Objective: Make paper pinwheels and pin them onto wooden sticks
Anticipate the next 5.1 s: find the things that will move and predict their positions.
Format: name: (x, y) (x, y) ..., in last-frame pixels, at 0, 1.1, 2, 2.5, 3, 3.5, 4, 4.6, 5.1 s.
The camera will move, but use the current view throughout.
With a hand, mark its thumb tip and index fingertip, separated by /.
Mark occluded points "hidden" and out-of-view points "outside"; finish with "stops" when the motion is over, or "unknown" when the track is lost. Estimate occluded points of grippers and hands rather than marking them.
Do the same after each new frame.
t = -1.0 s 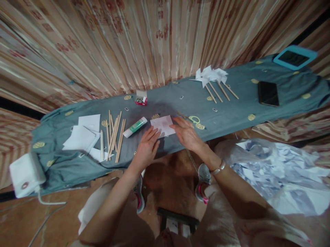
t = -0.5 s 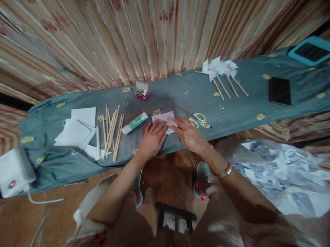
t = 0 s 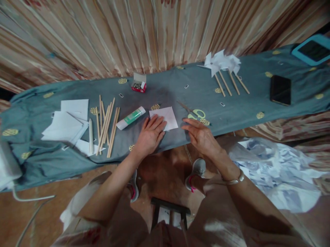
green and white glue stick: (132, 117) (146, 119) (174, 114) (174, 114) (177, 109) (175, 110) (171, 109) stops
white glue stick cap: (121, 125) (135, 128) (138, 125) (138, 119) (138, 114) stops
left hand: (163, 132)/(166, 123) (142, 127)/(143, 124) (142, 127)/(145, 118) (141, 125)/(142, 113) (166, 138)/(167, 126) stops
right hand: (188, 130)/(179, 128) (162, 125)/(160, 122) (170, 115)/(172, 122) (168, 118)/(170, 118) (167, 115)/(171, 116) (165, 117)/(170, 116) (162, 118)/(168, 117) stops

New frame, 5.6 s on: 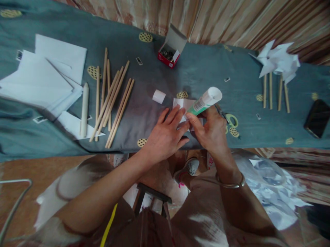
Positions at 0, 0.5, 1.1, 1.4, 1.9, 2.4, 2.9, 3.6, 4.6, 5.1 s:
green and white glue stick: (203, 103) (202, 105) (204, 108) (206, 108) (210, 107) (210, 103) (207, 102) (204, 104) (210, 105) (207, 100)

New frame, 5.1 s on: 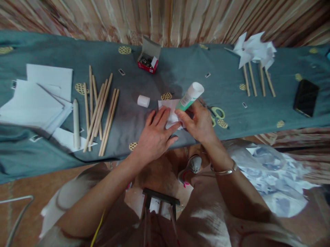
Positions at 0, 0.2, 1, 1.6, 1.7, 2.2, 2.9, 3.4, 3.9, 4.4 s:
green and white glue stick: (188, 98) (189, 98) (209, 101) (192, 104) (192, 104) (190, 106) (183, 107) (179, 110) (159, 119) (136, 103)
white glue stick cap: (143, 101) (143, 101) (144, 101) (145, 105) (147, 104) (153, 107) (154, 109) (157, 112) (142, 125) (121, 111)
left hand: (176, 138)/(180, 124) (176, 137)/(180, 124) (142, 114)/(147, 96) (145, 110)/(145, 100) (149, 111)/(147, 100) (155, 114)/(157, 102) (157, 116)/(159, 103) (158, 118)/(159, 106) (153, 126)/(153, 113) (129, 111)/(127, 104)
right hand: (176, 110)/(181, 110) (176, 109)/(180, 109) (208, 96)/(200, 102) (192, 104)/(189, 105) (193, 104)/(189, 106) (191, 107)/(188, 106) (186, 112)/(185, 107) (181, 113)/(178, 110) (162, 122)/(161, 116) (186, 114)/(182, 108)

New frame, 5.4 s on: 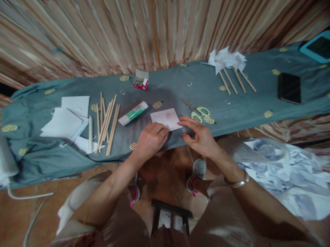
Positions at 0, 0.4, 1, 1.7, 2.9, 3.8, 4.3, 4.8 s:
white paper square with diagonal cuts: (166, 120) (170, 130) (168, 127) (168, 129) (165, 125) (168, 125) stops
left hand: (167, 133)/(166, 133) (166, 144)/(167, 143) (162, 146)/(167, 142) (160, 146)/(164, 142) (160, 144)/(161, 135) (160, 136)/(159, 134) (161, 132)/(155, 119) (155, 132)/(152, 119)
right hand: (184, 133)/(176, 126) (179, 148)/(177, 138) (173, 147)/(167, 142) (173, 146)/(165, 145) (173, 140)/(167, 140) (184, 136)/(175, 134) (178, 139)/(170, 138) (178, 139)/(171, 138)

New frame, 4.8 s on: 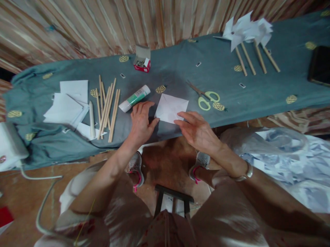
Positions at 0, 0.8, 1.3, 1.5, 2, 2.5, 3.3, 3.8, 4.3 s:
left hand: (157, 119)/(154, 105) (157, 117)/(155, 105) (157, 121)/(160, 111) (168, 125)/(171, 120) (170, 123)/(170, 123) (169, 126)/(170, 125) (171, 128)/(174, 123) (171, 125)/(175, 124) (171, 124)/(175, 123)
right hand: (182, 127)/(174, 125) (181, 128)/(173, 125) (185, 124)/(175, 120) (188, 118)/(180, 113) (188, 116)/(181, 112) (181, 128)/(177, 120) (177, 123)/(176, 124) stops

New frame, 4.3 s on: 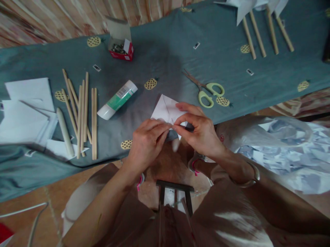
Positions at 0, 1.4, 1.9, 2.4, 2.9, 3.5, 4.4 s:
white paper square with diagonal cuts: (168, 115) (168, 115) (164, 113) (160, 114) (160, 114) (165, 118) (166, 117)
left hand: (168, 130)/(173, 128) (168, 132)/(171, 128) (156, 124)/(161, 122) (167, 134)/(167, 128) (163, 133)/(164, 129) (167, 140)/(171, 130) (169, 138)/(172, 133)
right hand: (176, 126)/(175, 128) (180, 127)/(167, 121) (185, 121)/(175, 111) (183, 125)/(172, 119) (186, 126)/(173, 124) (176, 128)/(173, 130) (174, 125)/(173, 129)

